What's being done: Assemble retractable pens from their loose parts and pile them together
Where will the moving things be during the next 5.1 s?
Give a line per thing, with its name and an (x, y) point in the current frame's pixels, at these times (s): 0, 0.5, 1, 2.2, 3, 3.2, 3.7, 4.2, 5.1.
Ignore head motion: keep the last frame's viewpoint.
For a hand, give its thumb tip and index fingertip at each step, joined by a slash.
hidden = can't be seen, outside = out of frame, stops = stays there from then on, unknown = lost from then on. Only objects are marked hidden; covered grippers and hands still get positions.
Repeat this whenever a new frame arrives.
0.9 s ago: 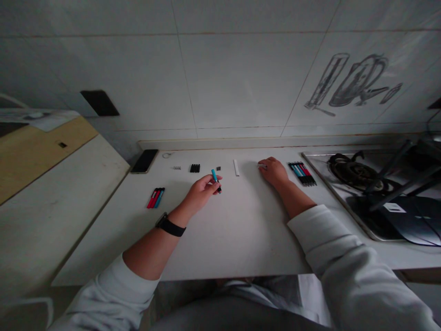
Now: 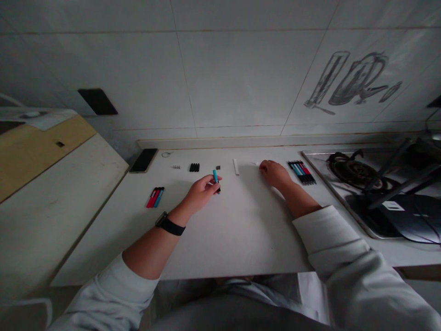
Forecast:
light blue pen barrel: (216, 179) (219, 180) (223, 184) (224, 187) (223, 184) (223, 184) (221, 186) (224, 185) (210, 174)
small white click plunger: (260, 167) (257, 167) (235, 178) hidden hidden hidden hidden hidden hidden
small white click cam: hidden hidden hidden (258, 162) (245, 160) (229, 176) hidden hidden hidden
left hand: (220, 185)/(221, 179) (221, 187)/(223, 181) (225, 191)/(228, 184) (225, 193)/(228, 189) (222, 191)/(224, 191) (220, 192)/(223, 191) (219, 192)/(224, 188) (220, 192)/(223, 191) (214, 178)/(211, 177)
right hand: (262, 170)/(260, 170) (260, 169)/(257, 169) (234, 179)/(235, 177) (259, 165)/(258, 162) (247, 160)/(245, 160) (228, 177)/(229, 176) (227, 181)/(226, 182) (222, 189)/(220, 186) (224, 187)/(220, 183)

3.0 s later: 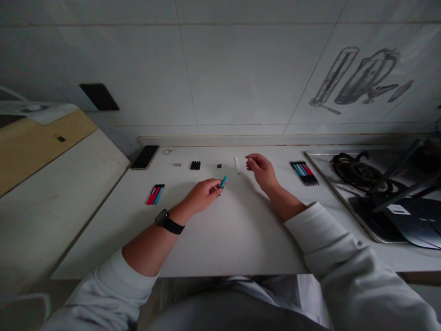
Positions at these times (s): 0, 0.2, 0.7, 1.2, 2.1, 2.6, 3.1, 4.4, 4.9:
light blue pen barrel: (223, 183) (223, 183) (222, 185) (225, 184) (210, 173) (217, 175) (227, 184) hidden hidden
small white click cam: (247, 159) (230, 175) hidden hidden hidden hidden hidden hidden hidden
silver pen tip cone: hidden hidden hidden hidden hidden hidden hidden (179, 165) (189, 162)
left hand: (222, 190)/(225, 189) (221, 190)/(223, 190) (219, 190)/(224, 187) (221, 191)/(224, 190) (215, 176)/(212, 175) (219, 179)/(215, 177) (222, 185)/(221, 182) (182, 173)/(186, 174) (190, 165)/(191, 165)
right hand: (248, 159)/(247, 159) (229, 176)/(230, 175) (227, 180)/(227, 180) (222, 187)/(221, 185) (225, 185)/(220, 182) (233, 177)/(229, 171) (227, 187)/(221, 184) (206, 169)/(200, 164) (204, 168)/(203, 168)

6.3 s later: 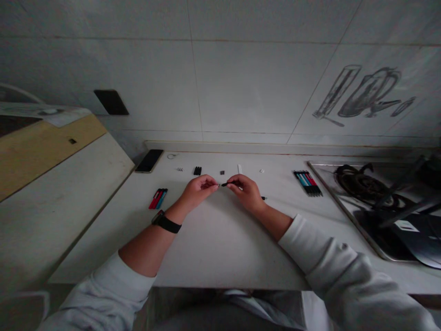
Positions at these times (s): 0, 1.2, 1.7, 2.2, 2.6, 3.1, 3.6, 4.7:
black pen grip section: (225, 185) (224, 187) (223, 185) (223, 185) (222, 185) (218, 190) (214, 176) (221, 184)
silver pen tip cone: (218, 186) (219, 187) (217, 185) (217, 185) (217, 186) (213, 189) (208, 180) hidden
left hand: (219, 187)/(216, 186) (219, 188)/(216, 188) (217, 187)/(215, 186) (217, 187)/(215, 186) (217, 188)/(215, 187) (218, 193)/(218, 191) (209, 181)/(212, 181) (217, 187)/(218, 186)
right hand: (227, 184)/(228, 183) (226, 188)/(225, 187) (227, 189)/(227, 181) (227, 188)/(227, 184) (226, 189)/(225, 185) (223, 191)/(223, 190) (229, 175)/(225, 172) (235, 182)/(232, 180)

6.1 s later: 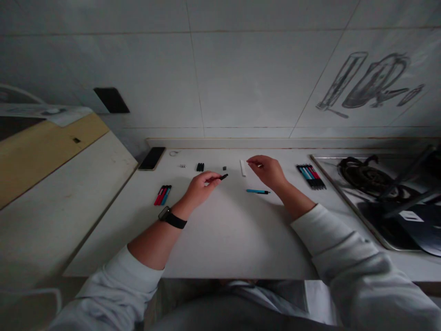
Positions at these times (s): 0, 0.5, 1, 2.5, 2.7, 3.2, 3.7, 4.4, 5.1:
black pen grip section: (224, 177) (224, 178) (225, 179) (226, 182) (226, 182) (225, 183) (224, 183) (227, 186) (223, 178)
white ink refill: (245, 169) (245, 169) (243, 169) (244, 174) (244, 174) (244, 174) (241, 175) (236, 185) (233, 175)
left hand: (219, 181)/(222, 177) (220, 181)/(222, 179) (220, 182)/(222, 180) (221, 185)/(223, 183) (220, 185)/(223, 183) (220, 185)/(223, 184) (220, 185)/(222, 183) (222, 188)/(224, 186) (218, 181)/(220, 179)
right hand: (250, 164)/(247, 163) (249, 176)/(244, 177) (248, 178)/(244, 179) (250, 184)/(249, 185) (250, 183)/(248, 183) (250, 184)/(249, 184) (240, 179)/(238, 181) (234, 185)/(230, 182) (254, 180)/(253, 181)

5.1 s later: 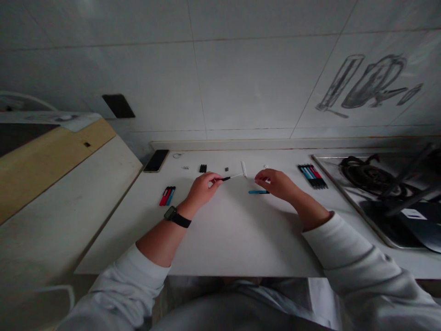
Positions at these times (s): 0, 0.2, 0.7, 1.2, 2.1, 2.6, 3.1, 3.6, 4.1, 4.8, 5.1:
light blue pen barrel: (258, 192) (258, 191) (251, 180) (248, 183) (240, 186) stops
black pen grip section: (225, 178) (225, 179) (225, 180) (227, 182) (228, 186) stops
left hand: (221, 182)/(223, 180) (221, 182)/(222, 181) (221, 183)/(222, 181) (223, 184)/(224, 183) (223, 184)/(224, 190) (226, 185)/(227, 187) (225, 183)/(222, 193) (227, 188)/(224, 183) (227, 187)/(226, 187) (227, 187)/(225, 189) (228, 188)/(228, 192)
right hand: (256, 181)/(255, 181) (257, 193)/(255, 191) (250, 182)/(248, 179) (248, 184)/(244, 182) (241, 187)/(239, 186) stops

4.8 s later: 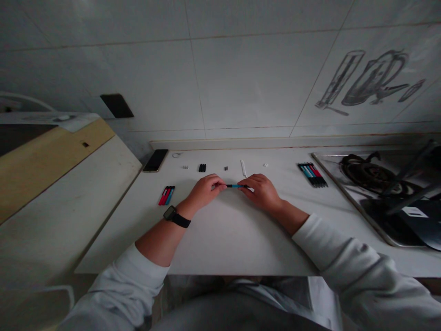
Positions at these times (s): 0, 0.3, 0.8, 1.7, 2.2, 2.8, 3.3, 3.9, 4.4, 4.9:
light blue pen barrel: (241, 187) (241, 187) (240, 187) (259, 176) (263, 173) (278, 164) (308, 158) (299, 163) hidden hidden
black pen grip section: (229, 186) (230, 187) (227, 186) (257, 190) (261, 185) (274, 176) hidden hidden hidden hidden
silver pen tip cone: hidden hidden hidden (256, 197) (259, 192) (272, 183) hidden hidden hidden hidden
right hand: (240, 188)/(238, 185) (240, 188)/(238, 185) (239, 188)/(237, 186) (260, 167)/(262, 164) (266, 163)/(268, 159) (280, 155)/(283, 152) (305, 156)/(307, 155) (296, 164)/(295, 163) (298, 166)/(296, 165) (320, 146)/(315, 143)

